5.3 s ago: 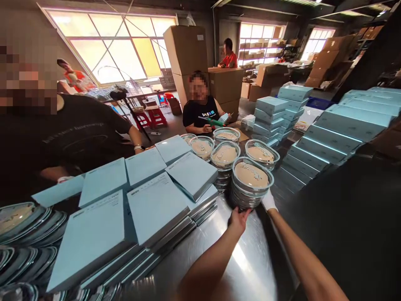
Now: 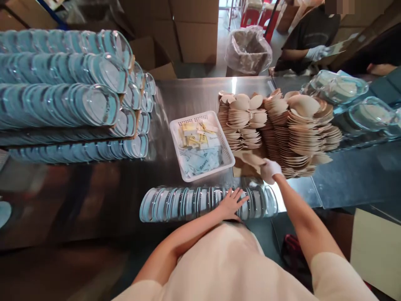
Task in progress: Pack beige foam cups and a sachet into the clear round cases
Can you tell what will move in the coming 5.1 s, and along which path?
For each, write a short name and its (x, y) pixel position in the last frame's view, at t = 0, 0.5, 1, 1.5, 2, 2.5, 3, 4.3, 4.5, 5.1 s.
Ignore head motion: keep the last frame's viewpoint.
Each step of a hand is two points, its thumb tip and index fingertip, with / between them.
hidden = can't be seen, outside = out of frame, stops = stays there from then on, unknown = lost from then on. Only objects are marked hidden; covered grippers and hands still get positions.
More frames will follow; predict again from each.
pair of beige foam cups: (253, 161) (255, 161) (252, 159) (247, 193) (263, 200) (268, 192) (292, 205) hidden hidden hidden
pair of beige foam cups: hidden hidden hidden (253, 167) (253, 167) (253, 167) (253, 167) (253, 167) (253, 167) (245, 157)
pale blue sachet: hidden hidden hidden (198, 164) (251, 201) (266, 202) (279, 203) hidden hidden hidden
left hand: (241, 221)/(248, 197) (199, 214)/(196, 189) (202, 180)/(201, 171) (208, 164)/(208, 167) (255, 193)/(253, 185) (263, 200)/(261, 183) (267, 202)/(273, 186) (267, 201)/(272, 184) (270, 200)/(273, 186) (209, 167)/(203, 159)
right hand: (261, 164)/(261, 163) (251, 172)/(248, 161) (244, 168)/(241, 162) (253, 210)/(251, 206) (267, 204)/(268, 193) (273, 201)/(269, 187) (294, 210)/(304, 199) (269, 206)/(266, 209) (287, 211)/(283, 205) (249, 163)/(248, 164)

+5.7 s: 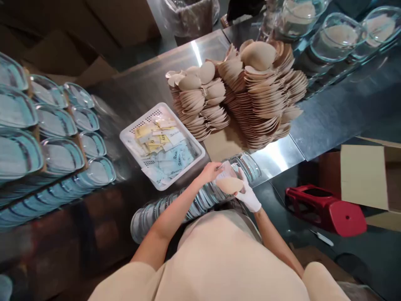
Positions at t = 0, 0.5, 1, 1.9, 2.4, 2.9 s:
pair of beige foam cups: (230, 184) (244, 204) (237, 175) hidden hidden hidden
pale blue sachet: (226, 171) (234, 205) hidden hidden hidden hidden
left hand: (224, 168)/(224, 171) (233, 179)/(238, 180) (236, 186)/(239, 165) (186, 187)/(186, 180) (197, 191)/(197, 184) (201, 193)/(203, 187)
right hand: (234, 192)/(234, 172) (249, 202)/(246, 188) (239, 178)/(238, 167) (281, 124)/(284, 108) (283, 104)/(276, 77) (276, 95)/(268, 79)

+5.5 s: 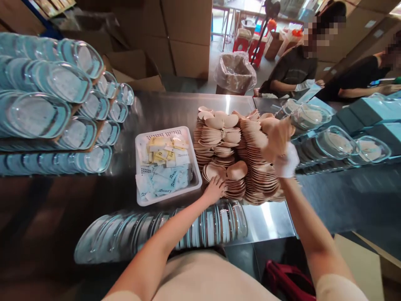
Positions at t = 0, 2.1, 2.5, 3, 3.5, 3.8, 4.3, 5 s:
pair of beige foam cups: (278, 139) (213, 219) (237, 249) (209, 227) (202, 231) (218, 264) (201, 272) (206, 224)
pale blue sachet: hidden hidden (251, 244) hidden hidden hidden (212, 253) hidden
left hand: (224, 192)/(225, 183) (210, 203)/(216, 200) (208, 236)/(209, 228) (202, 238)/(212, 209) (200, 237)/(212, 211) (204, 238)/(210, 231) (206, 249)/(211, 247) (201, 236)/(215, 213)
right hand: (272, 148)/(269, 144) (217, 222)/(228, 210) (241, 253)/(250, 239) (210, 238)/(213, 218) (204, 237)/(201, 224) (222, 261)/(227, 240) (206, 292)/(210, 256) (207, 229)/(209, 217)

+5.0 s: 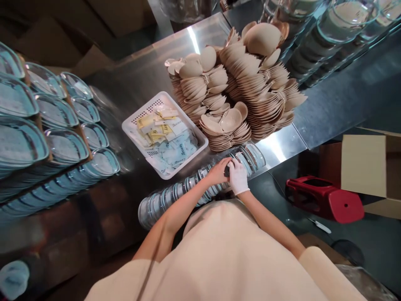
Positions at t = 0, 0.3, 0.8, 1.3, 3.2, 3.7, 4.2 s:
pair of beige foam cups: hidden hidden (227, 120) (236, 131) hidden hidden hidden
pair of beige foam cups: hidden hidden hidden hidden (223, 121) (225, 120) (233, 180)
left hand: (229, 179)/(233, 159) (231, 180)/(232, 159) (231, 174)/(228, 159) (178, 157)/(177, 156) (222, 183)/(223, 165) (160, 160)/(147, 151) (220, 159)/(218, 158)
right hand: (232, 172)/(229, 164) (237, 177)/(238, 180) (221, 136)/(219, 130) (235, 142)/(237, 137) (221, 144)/(219, 138) (228, 128)/(230, 129) (242, 188)/(241, 188)

